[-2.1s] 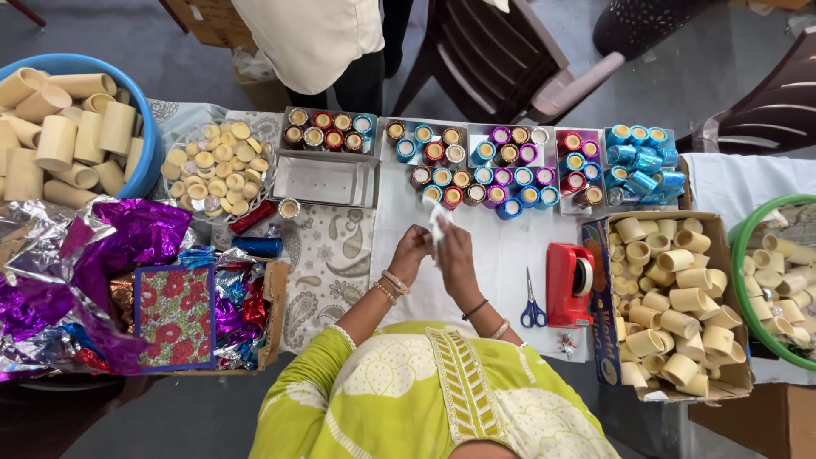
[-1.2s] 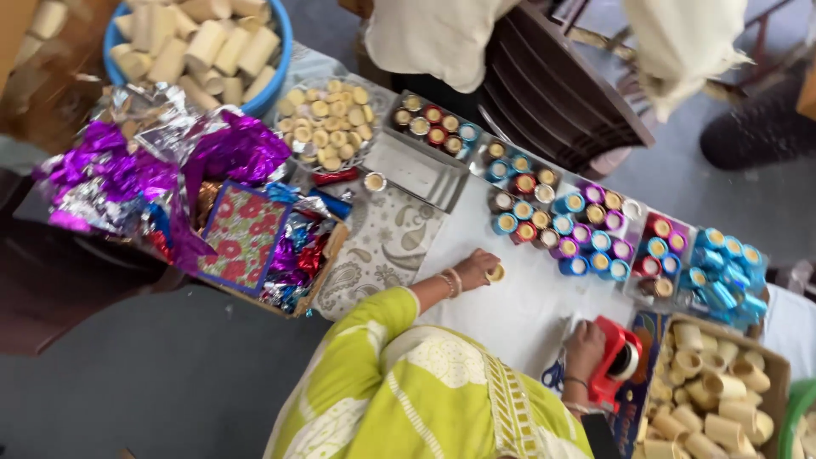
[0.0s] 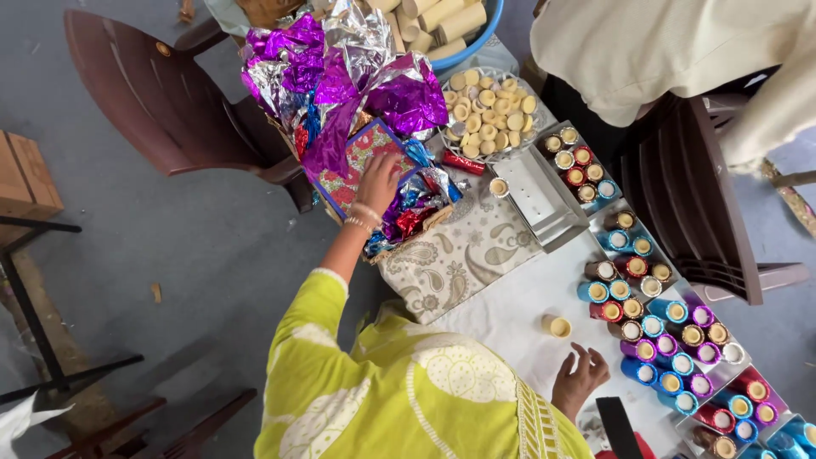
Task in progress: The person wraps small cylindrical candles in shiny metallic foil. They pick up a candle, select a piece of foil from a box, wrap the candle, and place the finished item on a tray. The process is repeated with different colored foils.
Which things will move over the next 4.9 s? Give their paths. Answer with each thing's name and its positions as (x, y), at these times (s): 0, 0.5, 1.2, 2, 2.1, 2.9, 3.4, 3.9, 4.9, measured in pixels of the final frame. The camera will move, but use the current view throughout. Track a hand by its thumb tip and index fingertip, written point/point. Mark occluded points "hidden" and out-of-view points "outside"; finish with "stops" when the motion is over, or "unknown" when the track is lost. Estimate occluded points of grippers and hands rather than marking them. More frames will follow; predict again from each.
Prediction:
blue and silver foil sheet: (416, 154) (426, 162) (422, 175) (420, 173) (421, 173) (428, 177) (425, 186) (424, 186) (417, 179)
left hand: (399, 173)/(401, 159) (417, 146)/(420, 141) (415, 154)/(414, 150) (403, 178)/(401, 166) (414, 188)/(414, 174) (418, 207)/(420, 194) (415, 210)/(416, 203) (419, 211)/(415, 209) (412, 194)/(406, 186)
right hand: (570, 357)/(572, 344) (563, 326)/(564, 320) (412, 218)/(412, 199) (431, 176)/(437, 179) (430, 175)/(437, 180) (444, 171)/(446, 168) (430, 186)/(434, 168) (432, 186)/(436, 168) (427, 196)/(429, 181)

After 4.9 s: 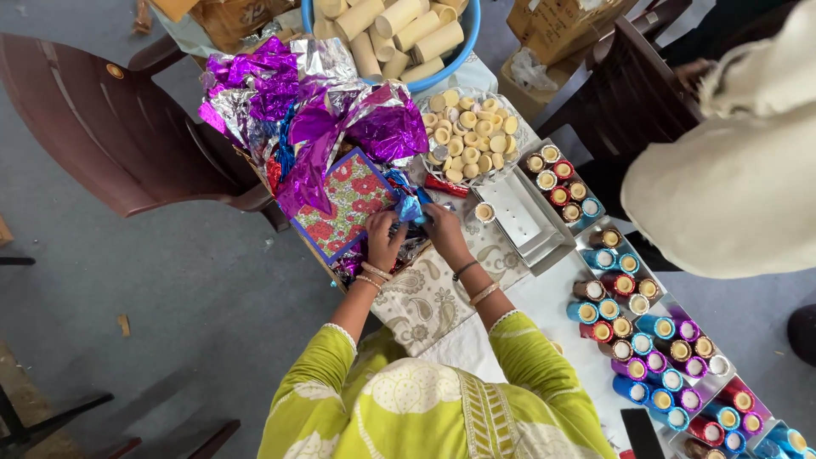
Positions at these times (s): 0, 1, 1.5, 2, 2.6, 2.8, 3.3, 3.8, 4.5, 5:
blue and silver foil sheet: (409, 207) (418, 205) (426, 215) (422, 220) (412, 227) (414, 230) (420, 225) (428, 241) (404, 240) (404, 240)
left hand: (406, 224)/(400, 216) (420, 234)/(415, 229) (418, 238)/(412, 234) (416, 239)/(411, 234) (414, 235)/(409, 232) (415, 238)/(410, 233) (415, 238)/(417, 223) (418, 235)/(439, 220) (385, 234)/(396, 231) (393, 242)/(398, 241)
right hand: (422, 225)/(422, 209) (426, 215)/(431, 202) (438, 229)/(434, 212) (430, 236)/(431, 224) (430, 246)/(423, 229) (432, 246)/(430, 229) (427, 243)/(430, 224) (427, 257)/(426, 229) (438, 231)/(432, 225) (412, 227)/(412, 220)

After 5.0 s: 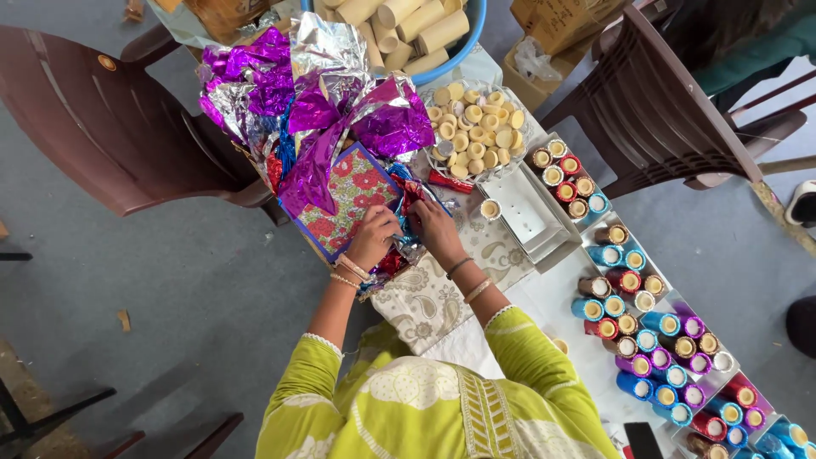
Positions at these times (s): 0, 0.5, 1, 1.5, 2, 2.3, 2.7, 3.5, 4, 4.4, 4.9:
blue and silver foil sheet: (403, 232) (406, 228) (413, 222) (422, 218) (431, 214) (429, 207) (431, 202) (430, 204) (439, 198) (422, 240) (434, 253)
red foil sheet: (411, 198) (406, 196) (412, 191) (409, 193) (409, 193) (409, 193) (409, 193) (409, 193) (409, 193) (409, 193) (447, 227)
left hand: (391, 235)/(397, 234) (395, 227)/(400, 217) (397, 231)/(406, 215) (401, 229)/(405, 221) (410, 234)/(405, 225) (411, 235)/(398, 211) (409, 237)/(396, 218) (407, 237)/(391, 211) (408, 237)/(396, 216) (401, 233)/(391, 218) (421, 224)/(431, 218)
right hand: (411, 219)/(411, 212) (413, 218)/(415, 211) (430, 205)/(433, 202) (435, 221)/(426, 200) (449, 214)/(445, 195) (449, 209)/(443, 191) (454, 198)/(449, 180) (436, 205)/(438, 188) (459, 193)/(456, 178) (442, 258)/(428, 252) (445, 266)/(429, 256)

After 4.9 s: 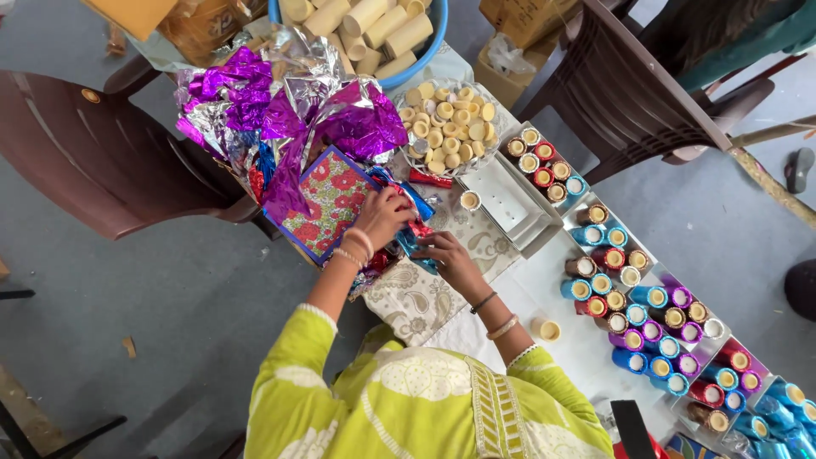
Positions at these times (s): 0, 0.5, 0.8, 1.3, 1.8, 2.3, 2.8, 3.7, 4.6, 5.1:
blue and silver foil sheet: (417, 251) (416, 243) (415, 257) (419, 252) (481, 270) (506, 317) (540, 333) (533, 357) (521, 320) (520, 329)
red foil sheet: (414, 222) (417, 201) (412, 218) (403, 199) (411, 197) (406, 206) (446, 223) (459, 243) stops
left hand: (402, 224)/(411, 218) (397, 200)/(398, 196) (394, 221)/(383, 220) (381, 209)/(392, 203) (393, 207)/(403, 189) (387, 231)/(388, 206) (391, 225)/(399, 208) (516, 339)/(526, 323) (512, 285)/(505, 287) (514, 307)/(513, 304)
right hand: (430, 264)/(412, 255) (439, 270)/(421, 260) (448, 275)/(423, 266) (441, 278)/(433, 270) (514, 278)/(516, 269) (537, 336)/(536, 331) (568, 356)/(572, 349) (552, 353)/(547, 346) (561, 341)/(554, 340) (534, 329)/(564, 312)

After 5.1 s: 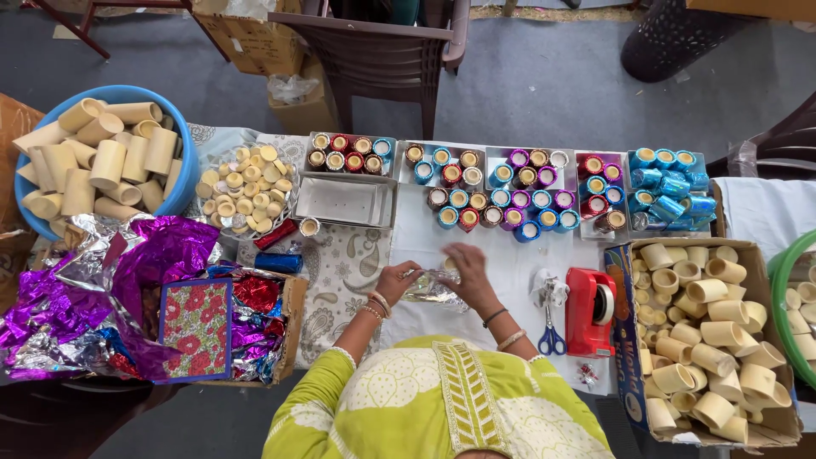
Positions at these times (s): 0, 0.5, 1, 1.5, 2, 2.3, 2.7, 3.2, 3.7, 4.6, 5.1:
cream cylindrical candle: (449, 264) hidden hidden hidden (463, 277) (466, 276) (487, 278) (446, 277) (439, 279) (445, 277) (441, 271)
blue and silver foil sheet: (435, 287) (440, 282) (433, 278) (434, 276) (419, 266) (418, 269) (436, 279) (439, 278) (445, 274) (447, 265) (444, 264)
left hand: (421, 273)/(420, 270) (410, 276)/(406, 276) (396, 274)/(394, 271) (395, 278)/(401, 270) (387, 298)/(381, 270) (395, 308)/(383, 278) (426, 327)/(406, 292) (426, 337)/(430, 307) (420, 310)/(423, 309) (436, 271)/(434, 260) (427, 258)/(424, 248)
right hand: (439, 280)/(445, 250) (438, 269)/(442, 265) (439, 254)/(443, 251) (447, 242)/(451, 239) (464, 286)/(466, 264) (452, 283)/(464, 263) (473, 282)/(493, 263) (443, 291)/(450, 267) (435, 293)/(444, 274) (439, 290)/(445, 271) (449, 274)/(453, 273)

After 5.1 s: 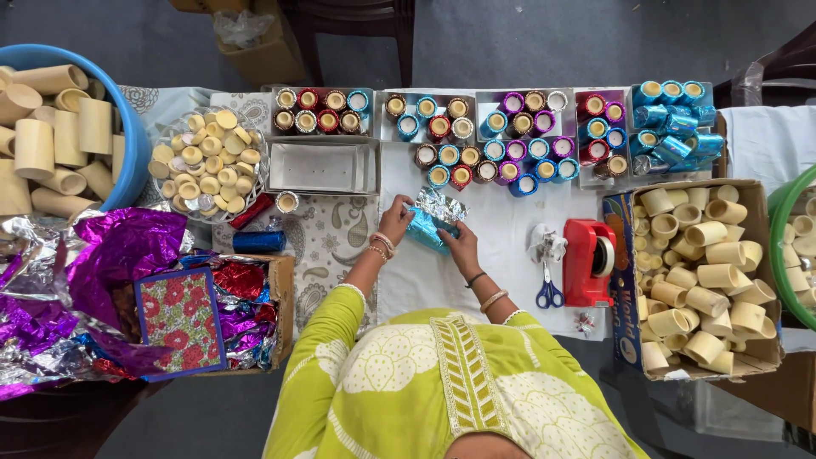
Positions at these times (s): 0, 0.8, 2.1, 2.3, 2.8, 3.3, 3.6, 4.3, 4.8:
blue and silver foil sheet: (432, 219) (439, 223) (428, 233) (428, 232) (428, 233) (423, 232) (421, 231) (424, 234) (430, 232)
left hand: (414, 213)/(410, 203) (432, 244)/(439, 229) (439, 249)/(425, 208) (436, 248)/(425, 212) (427, 243)/(424, 217) (414, 233)/(421, 220) (408, 225)/(419, 208) (412, 239)/(426, 225) (423, 238)/(429, 224)

